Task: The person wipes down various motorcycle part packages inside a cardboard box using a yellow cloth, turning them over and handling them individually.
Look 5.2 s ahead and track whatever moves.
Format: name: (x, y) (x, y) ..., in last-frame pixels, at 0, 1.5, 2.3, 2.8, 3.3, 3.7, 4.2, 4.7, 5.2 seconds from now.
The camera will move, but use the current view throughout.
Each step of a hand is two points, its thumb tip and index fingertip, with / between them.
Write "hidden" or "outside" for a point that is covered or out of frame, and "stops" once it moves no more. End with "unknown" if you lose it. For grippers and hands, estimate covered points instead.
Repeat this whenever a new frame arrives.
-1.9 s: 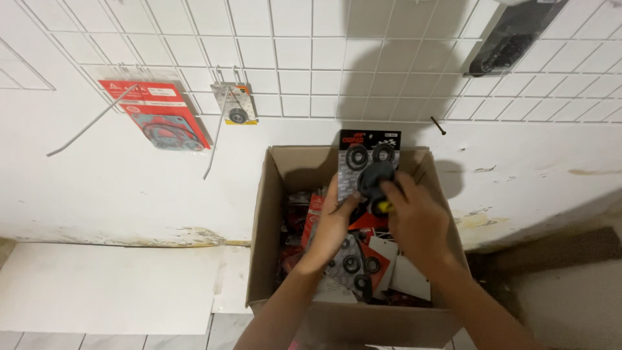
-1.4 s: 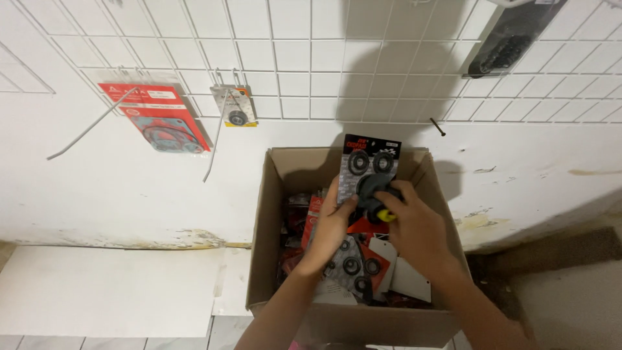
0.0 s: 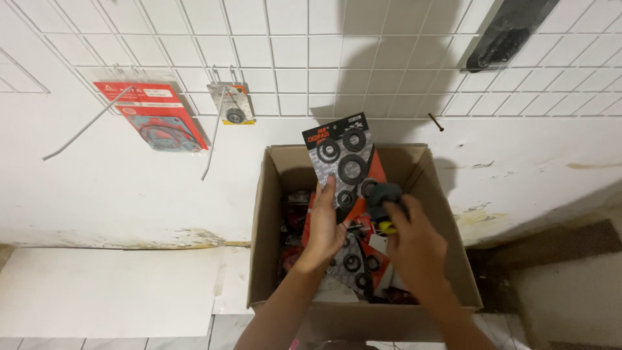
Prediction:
black and orange oil seal package: (348, 169) (367, 180) (368, 186) (372, 191) (377, 192) (375, 191) (376, 194) (372, 190) (377, 194)
gray and yellow cloth: (385, 205) (371, 173) (361, 174) (396, 158) (395, 158) (391, 161) (390, 165) (376, 171) (393, 158)
left hand: (329, 179)/(341, 169) (356, 196)/(349, 161) (360, 216)/(357, 172) (368, 217)/(370, 188) (364, 222)/(370, 184) (366, 218)/(364, 177) (365, 223)/(365, 183) (365, 220)/(360, 179) (363, 222)/(369, 183)
right hand: (400, 238)/(391, 204) (383, 197)/(380, 169) (369, 196)/(366, 169) (400, 180)/(406, 152) (400, 179)/(398, 142) (397, 184)/(395, 147) (396, 188)/(392, 152) (384, 193)/(380, 156) (397, 183)/(396, 147)

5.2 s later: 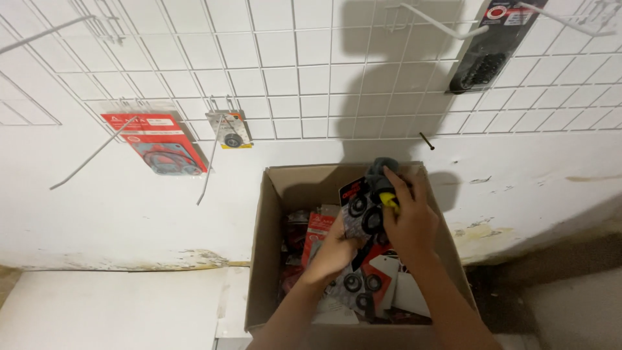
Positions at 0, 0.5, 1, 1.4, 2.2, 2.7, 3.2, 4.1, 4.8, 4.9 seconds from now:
black and orange oil seal package: (370, 215) (364, 209) (356, 205) (351, 206) (351, 207) (339, 201) (349, 192) (352, 194) (357, 200) (357, 199)
gray and yellow cloth: (384, 181) (361, 204) (347, 211) (353, 220) (346, 227) (371, 232) (364, 230) (365, 229) (383, 191) (362, 199)
left hand: (358, 243)/(363, 204) (360, 239)/(361, 203) (356, 234)/(356, 199) (328, 191)/(341, 193) (322, 200)/(342, 199) (337, 220)/(339, 202) (342, 212)/(344, 205) (336, 204)/(352, 200) (352, 201)/(352, 197) (355, 205)/(354, 199)
right hand: (389, 204)/(386, 170) (370, 226)/(361, 197) (365, 237)/(346, 206) (370, 240)/(351, 213) (364, 245)/(346, 223) (393, 261)/(371, 230) (378, 264)/(361, 228) (376, 260)/(367, 224) (386, 206)/(386, 176) (366, 226)/(365, 193)

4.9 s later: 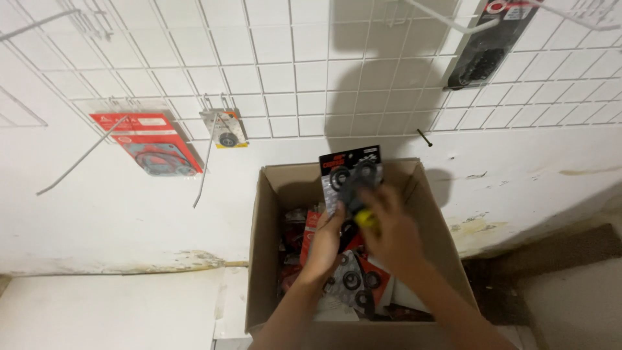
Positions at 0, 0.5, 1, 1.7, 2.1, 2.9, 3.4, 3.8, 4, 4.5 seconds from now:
gray and yellow cloth: (359, 196) (351, 193) (376, 164) (340, 190) (342, 201) (337, 199) (375, 160) (373, 176) (366, 183) (370, 187)
left hand: (352, 202)/(351, 196) (350, 202)/(357, 193) (355, 205)/(361, 193) (348, 211)/(356, 202) (338, 215)/(347, 209) (337, 225)/(345, 216) (349, 211)/(354, 192) (342, 196)/(349, 185) (333, 198)/(336, 187) (328, 193)/(355, 190)
right hand: (364, 223)/(362, 190) (365, 220)/(356, 188) (388, 189)/(385, 159) (359, 210)/(345, 182) (360, 222)/(339, 199) (360, 214)/(333, 195) (389, 183)/(379, 153) (388, 198)/(375, 169) (382, 208)/(372, 180) (382, 215)/(376, 181)

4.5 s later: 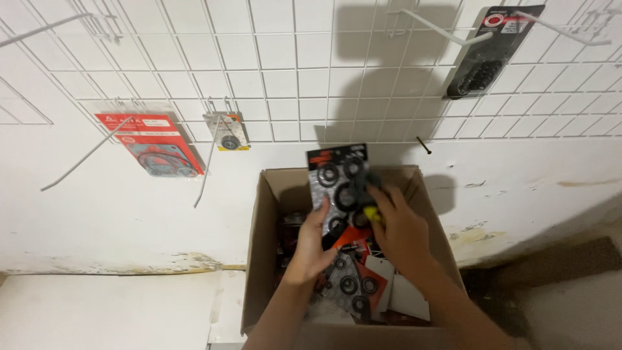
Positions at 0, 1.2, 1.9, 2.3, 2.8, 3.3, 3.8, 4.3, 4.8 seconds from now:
black and orange oil seal package: (343, 194) (339, 198) (352, 199) (355, 200) (345, 195) (337, 187) (336, 186) (359, 199) (358, 206)
gray and yellow cloth: (367, 192) (337, 232) (335, 194) (338, 186) (339, 224) (342, 240) (377, 217) (383, 187) (359, 197)
left hand: (326, 197)/(353, 195) (302, 205)/(343, 194) (305, 197)/(353, 194) (311, 209)/(354, 192) (317, 205)/(343, 199) (320, 202)/(327, 184) (318, 199)/(330, 181) (355, 219)/(347, 193) (363, 240)/(365, 217)
right hand: (379, 220)/(373, 186) (347, 256)/(343, 222) (348, 222)/(341, 187) (348, 208)/(344, 176) (345, 254)/(341, 217) (357, 272)/(347, 237) (392, 241)/(395, 210) (385, 207)/(390, 182) (365, 225)/(367, 195)

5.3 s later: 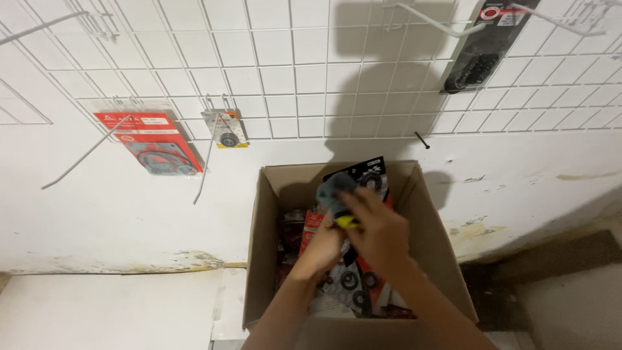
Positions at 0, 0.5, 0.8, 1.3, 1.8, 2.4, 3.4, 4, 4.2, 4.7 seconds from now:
black and orange oil seal package: (359, 206) (364, 208) (362, 205) (363, 208) (358, 212) (352, 212) (340, 204) (342, 204) (352, 205) (334, 190)
gray and yellow cloth: (338, 199) (372, 183) (337, 201) (347, 196) (355, 191) (339, 207) (337, 232) (349, 219) (354, 198) (350, 223)
left hand: (360, 236)/(364, 215) (358, 234)/(360, 209) (355, 236)/(362, 214) (360, 241)/(364, 212) (343, 233)/(349, 209) (328, 226)/(333, 215) (317, 191)/(340, 194) (318, 169)/(321, 182) (327, 177)/(347, 186) (296, 187)/(335, 176)
right hand: (346, 220)/(345, 196) (375, 204)/(382, 180) (339, 224)/(338, 197) (354, 216)/(356, 194) (365, 214)/(361, 185) (354, 232)/(344, 202) (352, 254)/(344, 223) (358, 240)/(351, 219) (360, 217)/(357, 189) (358, 250)/(356, 215)

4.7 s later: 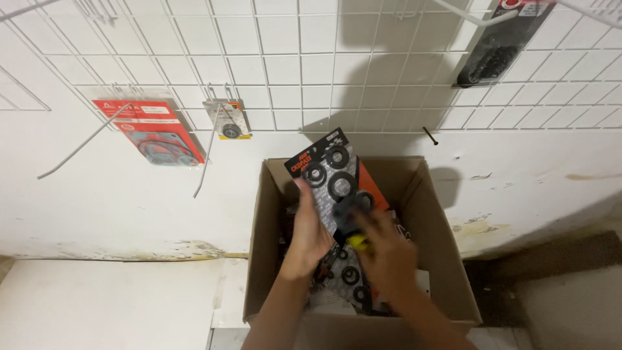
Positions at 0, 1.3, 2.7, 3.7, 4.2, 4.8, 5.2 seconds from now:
black and orange oil seal package: (336, 185) (352, 196) (365, 206) (357, 206) (351, 201) (355, 207) (357, 211)
gray and yellow cloth: (352, 219) (369, 204) (373, 180) (383, 197) (360, 210) (367, 182) (368, 173)
left hand: (297, 181)/(337, 170) (349, 205)/(349, 187) (358, 223)/(366, 203) (355, 218)/(353, 193) (333, 196)/(343, 189) (312, 190)/(342, 189) (326, 181)/(349, 180)
right hand: (360, 246)/(358, 210) (376, 232)/(377, 202) (378, 203)/(378, 170) (388, 217)/(391, 190) (361, 229)/(363, 207) (368, 209)/(376, 175) (374, 202)/(375, 171)

